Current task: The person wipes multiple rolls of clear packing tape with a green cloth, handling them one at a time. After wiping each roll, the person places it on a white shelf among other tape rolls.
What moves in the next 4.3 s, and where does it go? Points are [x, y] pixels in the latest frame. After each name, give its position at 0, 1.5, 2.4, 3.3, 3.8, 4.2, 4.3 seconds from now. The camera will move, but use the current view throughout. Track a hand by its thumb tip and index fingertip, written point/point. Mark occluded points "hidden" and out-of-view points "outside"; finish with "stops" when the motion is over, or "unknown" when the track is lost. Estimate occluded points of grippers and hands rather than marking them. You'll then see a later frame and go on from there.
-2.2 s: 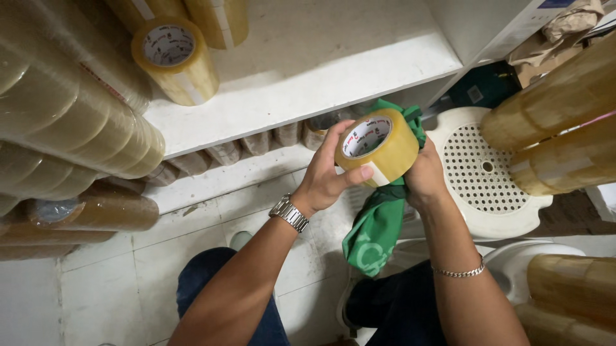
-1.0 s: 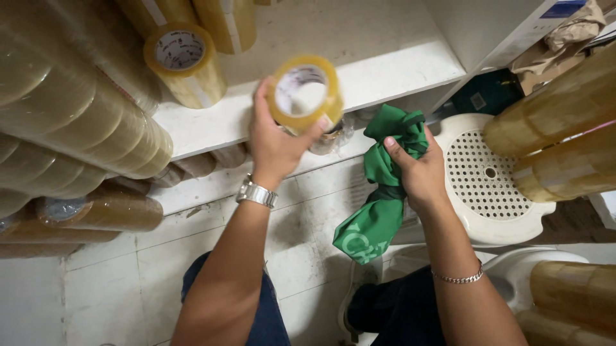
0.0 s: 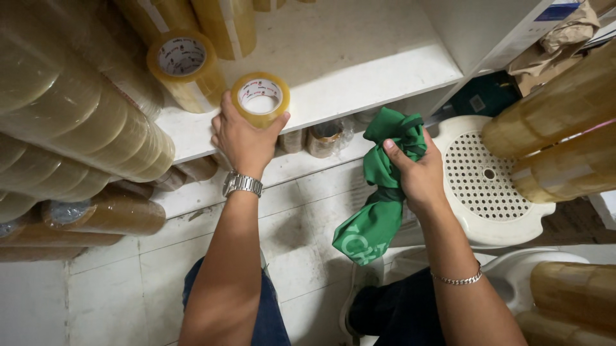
roll of clear packing tape: [260, 99] [277, 91] [275, 96] stops
green cloth: [383, 184] [380, 183] [379, 158] [369, 155] [369, 162] [361, 170] [361, 170]
left hand: [286, 120]/[227, 91] [281, 117]/[272, 104] [367, 198]/[344, 126] [368, 188]/[351, 124] [368, 196]/[357, 133] stops
right hand: [382, 140]/[395, 124] [378, 141]/[390, 124] [358, 177]/[384, 127] outside outside outside outside

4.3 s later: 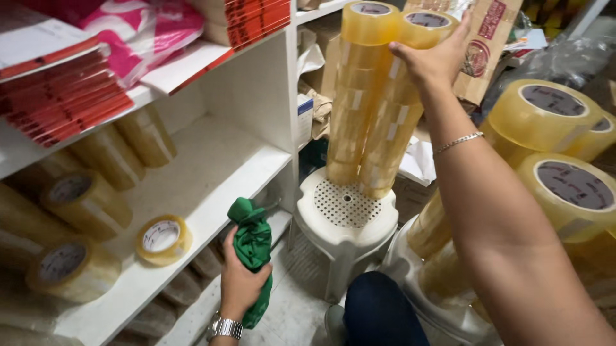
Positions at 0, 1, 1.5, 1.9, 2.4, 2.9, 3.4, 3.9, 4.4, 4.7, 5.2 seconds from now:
green cloth: [251, 248] [251, 247] [247, 243] [253, 243] [254, 251] [250, 258] [248, 267] [267, 262] [254, 244] [264, 240] [236, 246]
roll of clear packing tape: [426, 30] [423, 30] [422, 22] [438, 5] [371, 77] [245, 206] [227, 232] [233, 238] [224, 253] [235, 250] [232, 258]
left hand: [267, 266]/[235, 229] [266, 262]/[234, 225] [265, 259]/[231, 223] [271, 255]/[232, 221] [270, 249]/[268, 228] [219, 238]/[232, 221] [213, 240]/[232, 235] [221, 239]/[229, 227] [195, 235]/[205, 228] [209, 238]/[232, 232] [212, 246]/[223, 235]
right hand: [385, 41]/[467, 11] [394, 37]/[445, 23] [391, 28]/[460, 11] [402, 10]/outside [335, 112]/[410, 69] [236, 245]/[265, 185] [250, 263]/[247, 203] [260, 254]/[254, 208] [274, 258]/[247, 220] [278, 251]/[265, 202] [260, 272]/[240, 242]

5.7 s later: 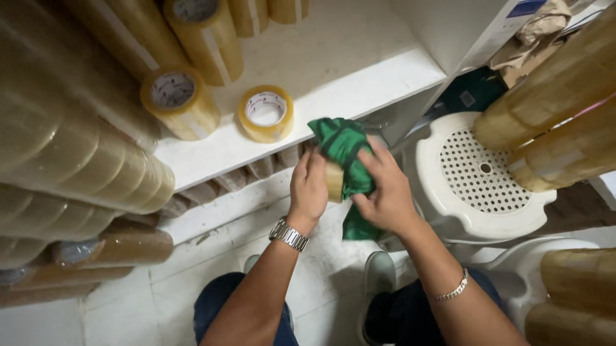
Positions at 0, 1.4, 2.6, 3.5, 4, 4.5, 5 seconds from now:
green cloth: [347, 165] [359, 181] [360, 176] [369, 174] [377, 162] [364, 176] [371, 153]
roll of clear packing tape: [334, 180] [345, 183] [346, 159] [356, 165] [358, 154] [356, 152] [351, 157]
left hand: [315, 148]/[332, 147] [331, 157]/[337, 178] [336, 148]/[340, 153] [347, 161]/[346, 168] [343, 152]/[350, 156] [355, 155]/[350, 158] [350, 152]/[349, 153]
right hand: [352, 191]/[353, 154] [355, 182]/[364, 147] [361, 159]/[374, 118] [364, 164]/[380, 131] [373, 158]/[389, 125] [365, 155]/[384, 121] [367, 159]/[378, 130]

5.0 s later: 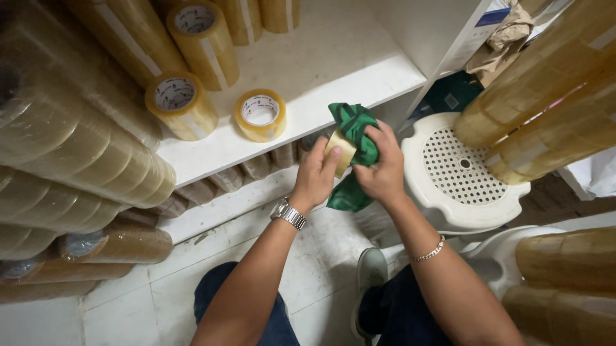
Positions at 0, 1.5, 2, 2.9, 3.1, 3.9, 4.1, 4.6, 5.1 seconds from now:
green cloth: [358, 150] [361, 160] [355, 145] [358, 154] [362, 169] [362, 161] [365, 169] [372, 148] [370, 151]
roll of clear packing tape: [340, 154] [350, 143] [341, 151] [344, 151] [356, 144] [357, 139] [362, 139] [364, 132] [359, 134]
left hand: [338, 149]/[338, 150] [342, 149]/[347, 146] [340, 143]/[339, 149] [348, 151]/[344, 144] [358, 157]/[350, 155] [358, 154]/[344, 156] [362, 156]/[346, 160] [346, 158]/[346, 138] [358, 149]/[347, 141]
right hand: [355, 156]/[363, 128] [360, 143]/[380, 112] [356, 156]/[364, 130] [357, 154]/[372, 122] [362, 149]/[379, 115] [362, 147]/[385, 110] [366, 143]/[382, 112] [373, 140]/[404, 109] [371, 142]/[399, 107]

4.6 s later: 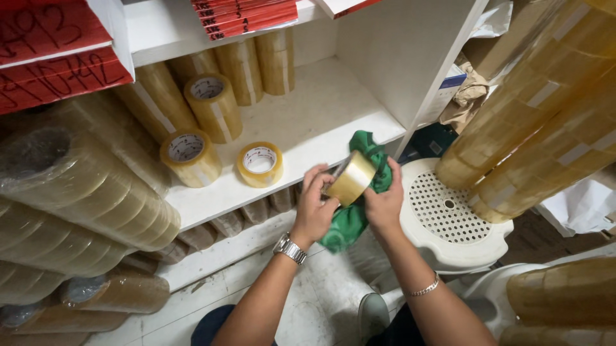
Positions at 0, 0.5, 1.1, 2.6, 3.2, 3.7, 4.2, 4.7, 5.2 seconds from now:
roll of clear packing tape: [350, 178] [345, 180] [333, 172] [320, 167] [334, 178] [332, 167] [298, 150] [264, 145] [259, 148]
left hand: [336, 202]/[335, 184] [346, 193]/[336, 186] [332, 181]/[326, 180] [315, 171]/[311, 177] [334, 182]/[328, 185] [329, 181]/[323, 177] [304, 168]/[288, 161] [281, 163]/[271, 154] [282, 166]/[270, 153]
right hand: [360, 185]/[385, 158] [359, 186]/[381, 156] [357, 186]/[375, 156] [355, 206]/[345, 181] [362, 190]/[371, 156] [357, 188]/[379, 158] [362, 186]/[382, 157] [358, 189]/[379, 160] [355, 191]/[375, 163]

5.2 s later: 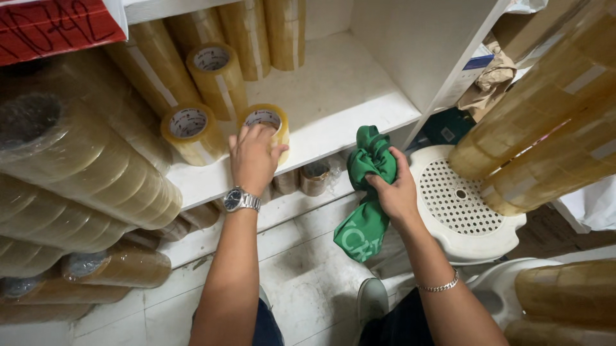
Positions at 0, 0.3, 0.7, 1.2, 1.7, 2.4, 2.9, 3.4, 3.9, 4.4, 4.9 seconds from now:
green cloth: [368, 190] [366, 190] [365, 191] [364, 191] [363, 191] [362, 192] [361, 193] [359, 193] [359, 191] [352, 190] [364, 197]
left hand: [288, 147]/[276, 132] [257, 154]/[262, 135] [256, 153]/[262, 138] [254, 155]/[261, 141] [255, 156]/[262, 141] [275, 159]/[272, 143] [275, 157]/[274, 145] [277, 159]/[275, 138] [350, 182]/[332, 145] [372, 211]/[341, 152] [375, 217]/[357, 155]
right hand: [364, 177]/[386, 148] [363, 177]/[386, 148] [364, 177]/[385, 148] [361, 178]/[383, 149] [361, 178]/[382, 148] [358, 179]/[379, 150] [358, 180]/[378, 150] [358, 180]/[377, 151] [359, 181]/[379, 148] [368, 185]/[367, 155] outside

